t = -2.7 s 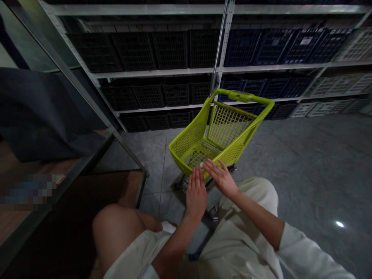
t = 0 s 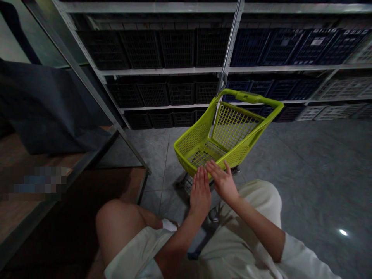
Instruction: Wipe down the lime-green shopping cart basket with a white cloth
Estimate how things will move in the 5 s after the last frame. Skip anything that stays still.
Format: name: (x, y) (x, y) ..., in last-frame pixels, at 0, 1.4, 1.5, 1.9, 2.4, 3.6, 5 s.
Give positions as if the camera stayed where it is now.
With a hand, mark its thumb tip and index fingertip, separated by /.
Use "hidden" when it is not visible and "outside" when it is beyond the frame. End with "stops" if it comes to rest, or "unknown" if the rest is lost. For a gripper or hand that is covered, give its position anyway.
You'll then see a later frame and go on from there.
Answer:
small white cloth: (207, 165) (204, 166) (207, 166) (218, 156) (234, 144) (230, 148) (204, 167)
right hand: (218, 177)/(206, 163) (216, 181)/(202, 169) (223, 175)/(208, 165) (228, 171)/(217, 156) (242, 155)/(233, 142) (237, 162)/(228, 147) (216, 179)/(203, 168)

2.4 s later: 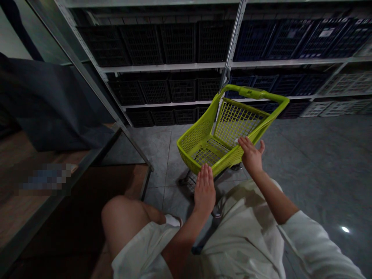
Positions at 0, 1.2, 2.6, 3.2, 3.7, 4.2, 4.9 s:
lime-green shopping cart: (226, 134) (226, 134) (224, 135) (221, 141) (219, 147) stops
small white cloth: (237, 141) (234, 145) (207, 164) (227, 149) (221, 163) (261, 136) (229, 160)
left hand: (210, 183)/(210, 167) (211, 183)/(210, 167) (206, 183)/(208, 167) (193, 187)/(196, 173) (217, 185)/(220, 164) (227, 190)/(232, 170) (231, 189)/(234, 170)
right hand: (246, 152)/(237, 139) (240, 159)/(231, 144) (220, 176)/(207, 165) (238, 165)/(229, 147) (233, 178)/(222, 162) (269, 154)/(260, 137) (244, 176)/(230, 160)

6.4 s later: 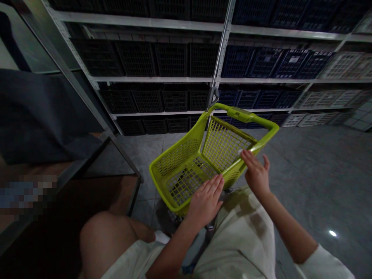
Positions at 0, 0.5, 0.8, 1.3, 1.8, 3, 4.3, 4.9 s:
small white cloth: (240, 153) (252, 144) (221, 168) (253, 145) (228, 165) (253, 147) (253, 146) (257, 144)
right hand: (251, 169)/(241, 152) (260, 159)/(252, 144) (238, 184)/(224, 168) (260, 152)/(250, 147) (242, 177)/(227, 164) (261, 163)/(252, 147) (262, 161)/(252, 145) (265, 157)/(255, 143)

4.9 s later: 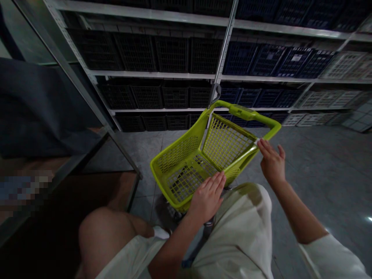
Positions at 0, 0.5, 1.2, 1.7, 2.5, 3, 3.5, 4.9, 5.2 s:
small white cloth: (258, 142) (253, 145) (256, 142) (255, 143) (241, 153) (254, 143) (255, 143) (249, 147) (230, 161)
right hand: (266, 156)/(257, 141) (263, 159)/(251, 145) (263, 156)/(254, 141) (264, 157)/(254, 143) (249, 169)/(239, 153) (262, 157)/(253, 142) (265, 155)/(254, 142) (256, 161)/(246, 147) (246, 174)/(231, 161)

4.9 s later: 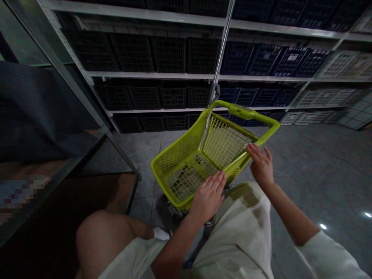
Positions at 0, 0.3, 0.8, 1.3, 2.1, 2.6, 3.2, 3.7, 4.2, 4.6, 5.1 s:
small white cloth: (247, 146) (229, 161) (225, 163) (247, 146) (226, 163) (234, 157) (234, 156) (253, 142) (257, 138) (227, 161) (227, 162)
right hand: (255, 160)/(245, 146) (245, 173)/(230, 161) (236, 179)/(224, 164) (255, 160)/(245, 145) (237, 181)/(223, 166) (244, 172)/(232, 156) (245, 172)/(234, 156) (260, 156)/(250, 142) (268, 148)/(257, 138) (242, 177)/(226, 163) (238, 175)/(227, 161)

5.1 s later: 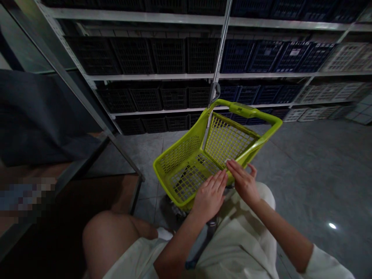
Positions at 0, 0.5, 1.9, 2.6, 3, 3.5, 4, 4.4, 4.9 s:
lime-green shopping cart: (210, 153) (209, 154) (201, 148) (193, 151) (189, 149) stops
small white cloth: (227, 162) (231, 156) (236, 133) (225, 138) (224, 138) (230, 135) (234, 134) (229, 136) (237, 131)
left hand: (226, 195)/(227, 175) (225, 196)/(226, 175) (201, 179)/(205, 162) (186, 175)/(188, 160) (222, 162)/(222, 143) (225, 163)/(222, 144) stops
right hand: (239, 174)/(227, 161) (247, 165)/(230, 157) (240, 143)/(233, 133) (229, 150)/(221, 137) (236, 149)/(222, 138) (240, 148)/(227, 137) (244, 143)/(231, 134) (242, 146)/(227, 136) (248, 143)/(234, 132)

